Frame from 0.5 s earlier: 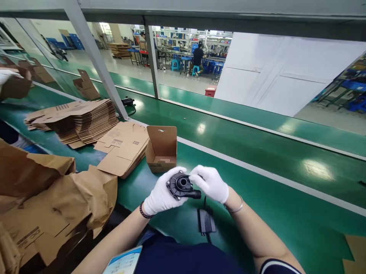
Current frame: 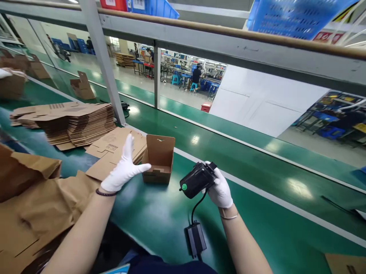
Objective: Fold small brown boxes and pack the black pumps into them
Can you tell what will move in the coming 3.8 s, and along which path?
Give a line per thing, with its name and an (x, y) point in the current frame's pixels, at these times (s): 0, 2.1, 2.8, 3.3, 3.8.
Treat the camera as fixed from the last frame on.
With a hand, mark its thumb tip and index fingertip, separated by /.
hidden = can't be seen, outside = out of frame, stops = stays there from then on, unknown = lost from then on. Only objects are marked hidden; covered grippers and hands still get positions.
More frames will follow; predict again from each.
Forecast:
black pump with cable: (197, 180) (178, 173) (193, 178) (193, 187) (186, 168)
small brown cardboard box: (159, 161) (187, 167) (189, 164) (189, 166) hidden
left hand: (152, 165)/(133, 138) (178, 186)/(172, 155) (185, 182)/(186, 181) (188, 185)/(189, 184) unknown
right hand: (213, 180)/(202, 164) (179, 176)/(181, 175) (225, 211)/(220, 202) (198, 194)/(194, 195) (188, 166)/(192, 164)

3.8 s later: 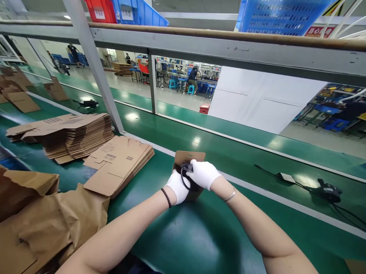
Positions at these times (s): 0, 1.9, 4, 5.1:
small brown cardboard box: hidden (188, 175) (145, 117) (145, 117)
small brown cardboard box: (118, 162) (118, 162) (186, 192) (185, 188)
right hand: (188, 172)/(191, 169) (194, 192)/(190, 188) (207, 174)/(196, 166) (201, 199)/(200, 182)

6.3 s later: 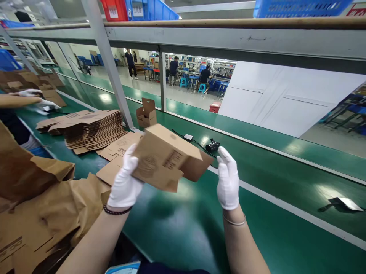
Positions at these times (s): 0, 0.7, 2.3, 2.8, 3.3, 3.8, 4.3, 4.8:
small brown cardboard box: (167, 158) (154, 159) (170, 168) stops
black pump with cable: hidden hidden (343, 193) (343, 193) (316, 190) (266, 190) (211, 222) (185, 205)
left hand: (140, 158)/(139, 144) (123, 151)/(130, 144) unknown
right hand: (220, 166)/(218, 151) (198, 173)/(196, 164) (233, 159)/(235, 158) (281, 184)/(289, 187) (287, 187)/(290, 190) (254, 206)/(257, 213) (222, 227)/(221, 235) (222, 220)/(225, 226)

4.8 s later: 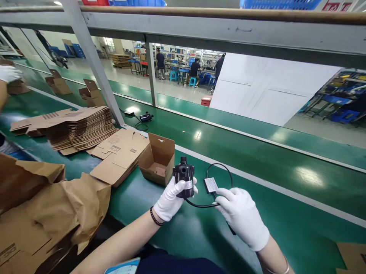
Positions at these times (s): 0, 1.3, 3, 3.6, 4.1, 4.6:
small brown cardboard box: (157, 161) (157, 161) (185, 163) (188, 162) (187, 163) (191, 161)
black pump with cable: (184, 179) (187, 187) (184, 166) (183, 173) (186, 173) (195, 174)
left hand: (185, 179)/(190, 172) (190, 203)/(175, 164) (184, 183)/(179, 152) (185, 182)/(175, 151) (181, 181)/(174, 150) (185, 179)/(190, 177)
right hand: (217, 202)/(219, 206) (193, 190)/(187, 175) (187, 168)/(180, 162) (186, 176)/(181, 172) (201, 170)/(204, 172) (233, 190)/(233, 188)

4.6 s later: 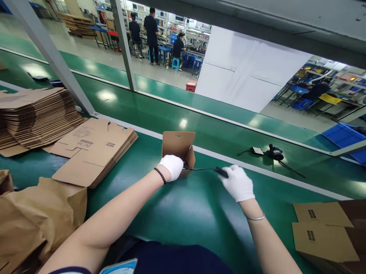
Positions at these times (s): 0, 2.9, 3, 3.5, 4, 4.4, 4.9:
black pump with cable: (184, 165) (176, 159) (179, 161) (176, 164) (175, 165) stops
left hand: (175, 172)/(180, 169) (170, 166)/(173, 167) (168, 163)/(173, 161) (163, 181)/(161, 163) (102, 179)/(71, 158) (131, 171)/(115, 150) (172, 178)/(162, 156)
right hand: (221, 176)/(221, 175) (180, 162)/(176, 158) (181, 152)/(176, 148) (180, 174)/(180, 172) (183, 173)/(181, 173) (185, 168)/(182, 168) unknown

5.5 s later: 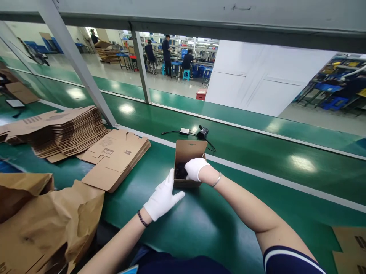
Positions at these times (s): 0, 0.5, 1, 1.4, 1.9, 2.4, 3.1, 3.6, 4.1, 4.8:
small brown cardboard box: (189, 164) (215, 164) (255, 139) (254, 134) stops
black pump with cable: (182, 171) (213, 172) hidden hidden hidden (205, 135) stops
small brown cardboard box: (114, 158) (115, 153) (106, 151) (178, 160) (173, 187) (195, 187) (193, 194) (185, 180) (183, 186) (188, 172)
left hand: (181, 192)/(175, 168) (117, 184)/(94, 163) (100, 173)/(62, 159) (168, 205)/(146, 176) (148, 164)/(163, 163) (184, 158)/(172, 157) (163, 172)/(163, 166) (178, 183)/(180, 170) (175, 179)/(179, 167) (182, 182)/(180, 167)
right hand: (185, 175)/(188, 172) (220, 180)/(217, 174) (243, 148)/(251, 140) (206, 147)/(202, 141) (195, 153)/(192, 146) (219, 167)/(195, 150) (208, 177)/(190, 155) unknown

